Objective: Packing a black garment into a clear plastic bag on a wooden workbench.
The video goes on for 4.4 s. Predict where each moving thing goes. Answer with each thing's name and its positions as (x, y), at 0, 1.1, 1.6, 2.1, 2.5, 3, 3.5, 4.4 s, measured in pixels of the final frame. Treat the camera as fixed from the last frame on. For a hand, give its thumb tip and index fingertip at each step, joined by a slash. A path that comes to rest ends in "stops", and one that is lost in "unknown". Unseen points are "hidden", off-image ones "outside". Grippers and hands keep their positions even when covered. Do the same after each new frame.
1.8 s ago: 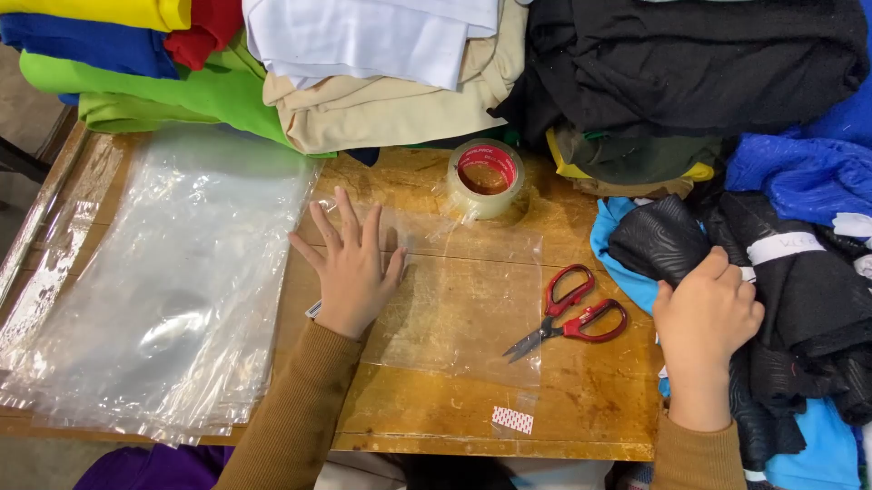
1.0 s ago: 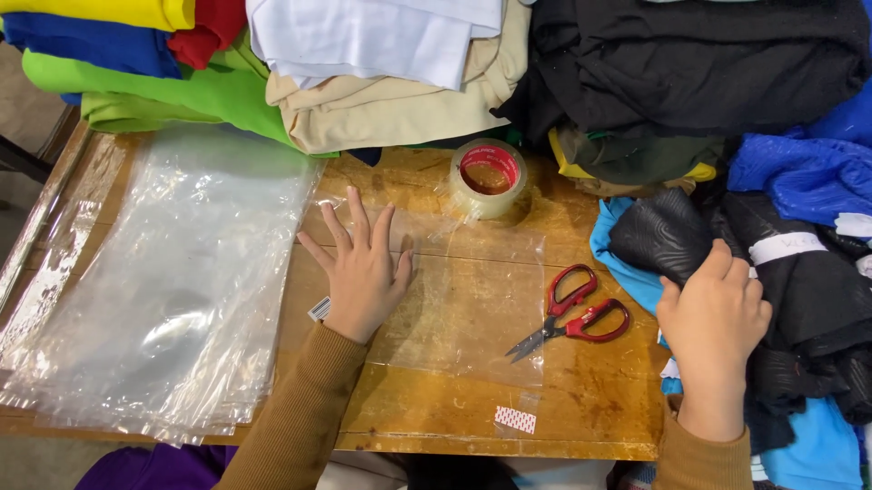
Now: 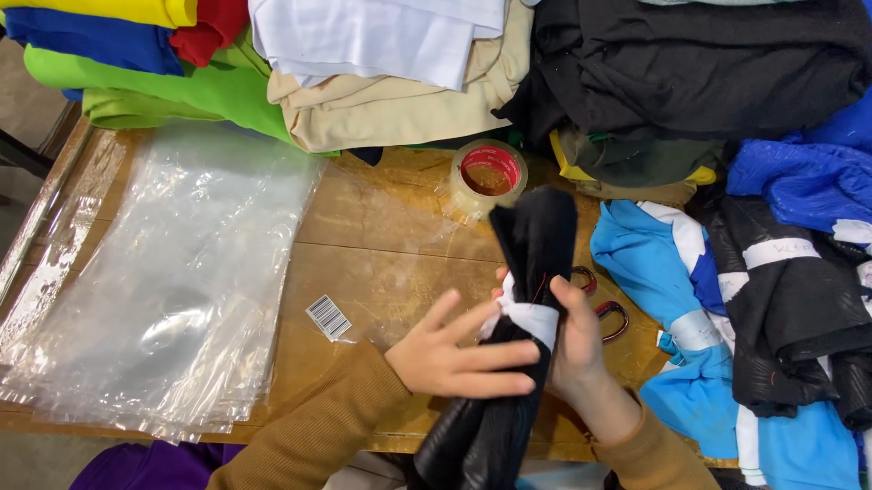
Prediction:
rolled black garment tied with a white strip: (518, 333) (547, 266) (526, 303) (529, 308) (529, 306) (561, 297) (556, 311) (550, 306)
left hand: (508, 378)/(538, 385) (467, 332)/(474, 265) (557, 312)/(500, 248) (558, 322)/(526, 328) (560, 322)/(528, 332) (529, 290)/(532, 283) (533, 311)/(528, 306) (527, 354)/(542, 348)
right hand: (556, 279)/(509, 268) (608, 264)/(590, 229) (565, 253)/(554, 242) (571, 252)/(574, 241) (573, 248)/(573, 242) (606, 227)/(592, 231) (581, 238)/(559, 247) (565, 261)/(571, 236)

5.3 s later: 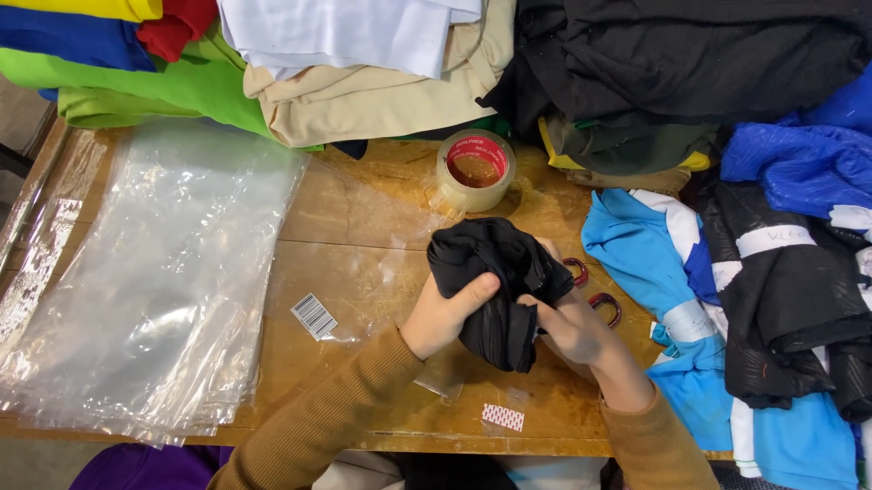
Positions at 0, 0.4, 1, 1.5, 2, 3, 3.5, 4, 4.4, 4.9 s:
rolled black garment tied with a white strip: (499, 286) (496, 282) (517, 277) (615, 233) (580, 247) (525, 291) (510, 329) (493, 293) (486, 276) (494, 273)
clear plastic bag: (381, 265) (381, 265) (381, 265) (384, 272) (384, 272) (376, 264) (387, 249) (379, 242) (403, 235) (436, 257)
left hand: (497, 276)/(500, 247) (514, 294)/(500, 259) (440, 271)/(464, 224) (481, 332)/(452, 294) (478, 325)/(465, 321) (455, 268)/(458, 257) (458, 271)/(467, 238) (498, 352)/(517, 348) (539, 383)/(551, 383) (599, 413)/(597, 426)
right hand: (522, 285)/(504, 276) (481, 367)/(503, 258) (503, 332)/(506, 286) (601, 264)/(608, 229) (585, 259)/(581, 242) (541, 298)/(522, 286) (504, 319)/(493, 323) (503, 299)/(487, 301) (504, 285)/(487, 293) (507, 286)/(523, 267)

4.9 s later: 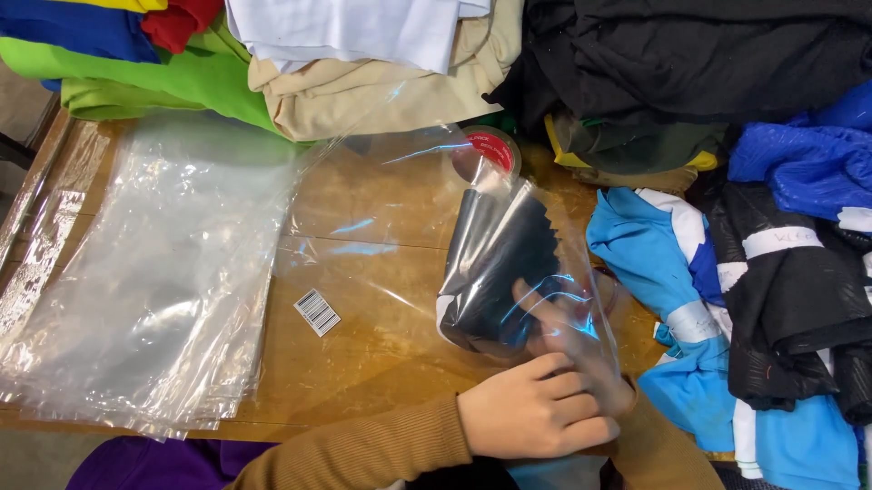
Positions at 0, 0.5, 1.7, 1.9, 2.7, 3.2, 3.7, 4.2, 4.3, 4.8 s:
rolled black garment tied with a white strip: (499, 269) (508, 271) (563, 250) (560, 251) (546, 252) (546, 252) (558, 241) stops
clear plastic bag: (443, 252) (437, 250) (124, 195) (127, 206) (160, 238) stops
clear plastic bag: hidden hidden hidden hidden (153, 291) (177, 299) (297, 224) (390, 268) (391, 260) (360, 256)
left hand: (604, 410)/(602, 423) (458, 276)/(476, 277) outside outside (281, 246)/(257, 223) (244, 246)/(243, 247) outside/(171, 435) (372, 313)/(364, 336) (370, 313)/(363, 329) (369, 335)/(361, 310)
right hand: (513, 283)/(529, 264) (510, 297)/(511, 258) (585, 256)/(573, 222) (581, 258)/(568, 223) (561, 251)/(553, 225) (561, 252)/(556, 222) (585, 248)/(566, 226) (585, 239)/(565, 226) stops

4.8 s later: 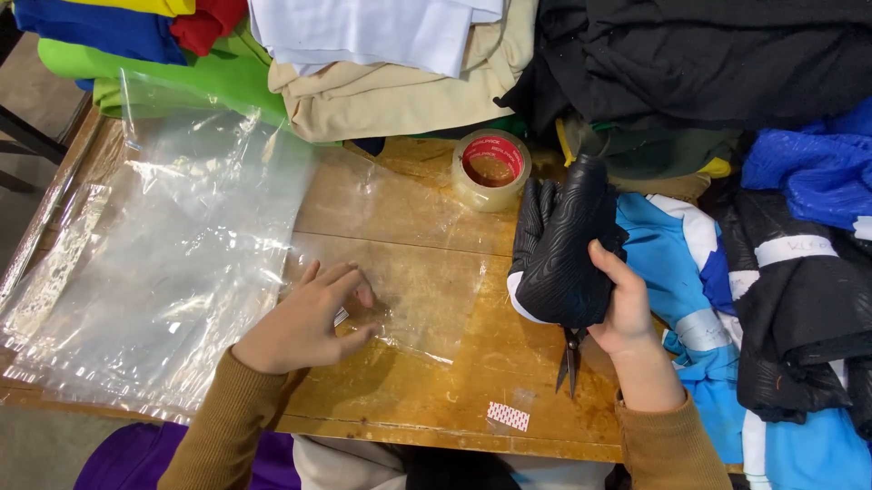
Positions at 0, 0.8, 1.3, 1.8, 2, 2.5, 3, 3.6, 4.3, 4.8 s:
rolled black garment tied with a white strip: (564, 245) (581, 242) (524, 319) (476, 353) (466, 351) (494, 284) (481, 280) (487, 283) (435, 296) (419, 306)
clear plastic bag: (368, 256) (363, 250) (362, 251) (371, 250) (372, 291) (414, 235) (440, 260) (455, 252) (425, 272) (426, 286)
left hand: (375, 333)/(368, 309) (440, 336)/(420, 322) (411, 315)/(409, 325) (417, 340)/(417, 345) (444, 381)/(439, 383) (505, 391)/(495, 386) (607, 443)/(596, 429) (477, 355)/(421, 290) (458, 351)/(431, 322) (448, 373)/(438, 314)
right hand: (591, 236)/(570, 227) (616, 238)/(590, 223) (633, 200)/(642, 214) (479, 352)/(469, 302) (465, 361)/(455, 302) (519, 275)/(501, 260) (515, 277)/(507, 253) (500, 295)/(507, 253) (468, 340)/(488, 234) (451, 368)/(454, 307)

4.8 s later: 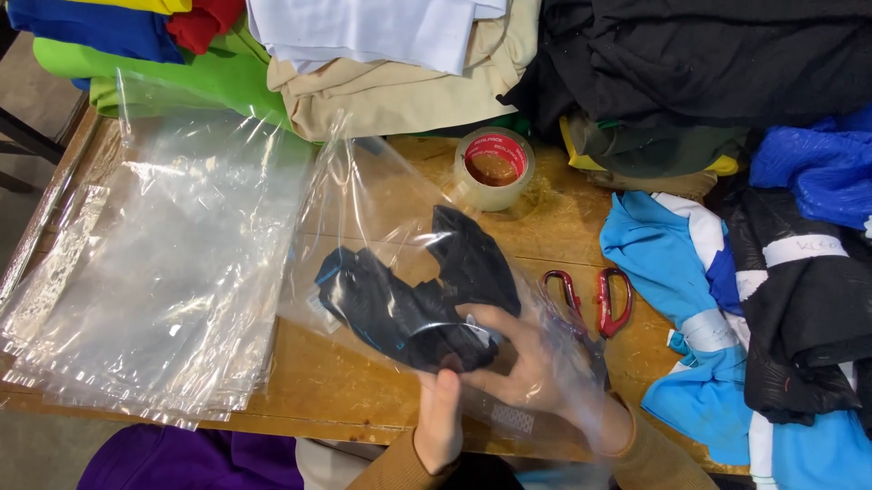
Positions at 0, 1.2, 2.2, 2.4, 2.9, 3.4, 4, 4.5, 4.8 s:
rolled black garment tied with a white strip: (422, 306) (443, 324) (481, 343) (473, 334) (504, 309) (490, 325) (489, 341) (474, 347) (474, 347)
clear plastic bag: (429, 286) (477, 333) (474, 334) (473, 334) (471, 330) (484, 326) (485, 334) stops
left hand: (451, 375)/(441, 314) (424, 388)/(366, 299) (423, 404)/(409, 329) (429, 401)/(410, 329) (446, 394)/(418, 330) (471, 380)/(447, 329) (451, 372)/(426, 322) (445, 374)/(430, 338) (436, 378)/(429, 342)
right hand: (455, 370)/(457, 308) (462, 360)/(479, 329) (491, 402)/(498, 273) (482, 385)/(487, 281) (514, 333)/(540, 293) (509, 385)/(537, 269) (583, 362)/(513, 297) (515, 356)/(474, 348) (515, 429)/(465, 334)

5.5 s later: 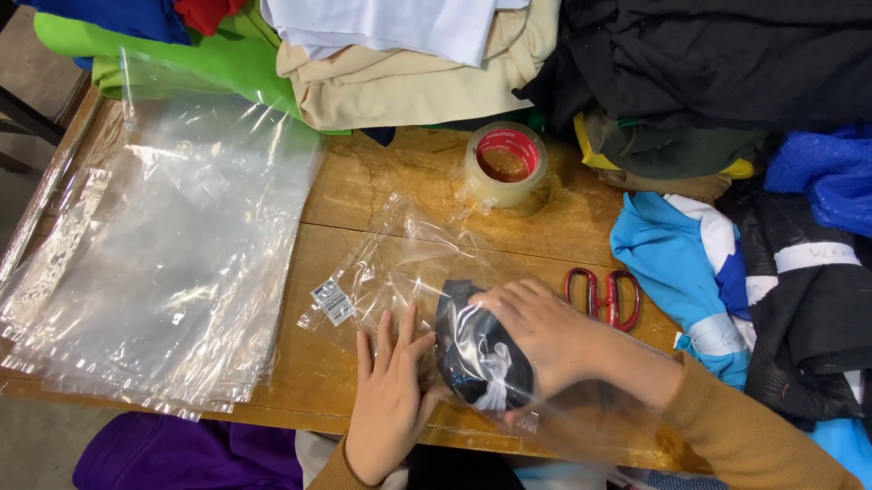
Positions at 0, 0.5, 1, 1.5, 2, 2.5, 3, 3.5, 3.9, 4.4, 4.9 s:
rolled black garment tied with a white strip: (480, 348) (450, 314) (442, 313) (413, 295) (423, 292) (464, 311) (463, 318) (458, 343) (459, 347) (536, 344) (542, 338)
clear plastic bag: (490, 340) (485, 334) (484, 333) (480, 335) (482, 331) (489, 330) (491, 327) (485, 333) (486, 332) (498, 329) (480, 322)
left hand: (447, 383)/(431, 343) (465, 391)/(462, 342) (452, 368)/(467, 345) (430, 352)/(465, 338) (445, 363)/(463, 338) (442, 361)/(466, 332) (454, 376)/(454, 324) (467, 382)/(469, 331) (464, 375)/(459, 326) (465, 379)/(457, 324) (440, 376)/(433, 312)
right hand: (511, 430)/(470, 304) (453, 362)/(459, 280) (494, 338)/(432, 296) (461, 331)/(431, 279) (465, 345)/(453, 298) (473, 341)/(501, 315) (520, 361)/(501, 310) (484, 381)/(473, 320) (494, 379)/(470, 322) (558, 375)/(562, 335) (559, 380)/(555, 316)

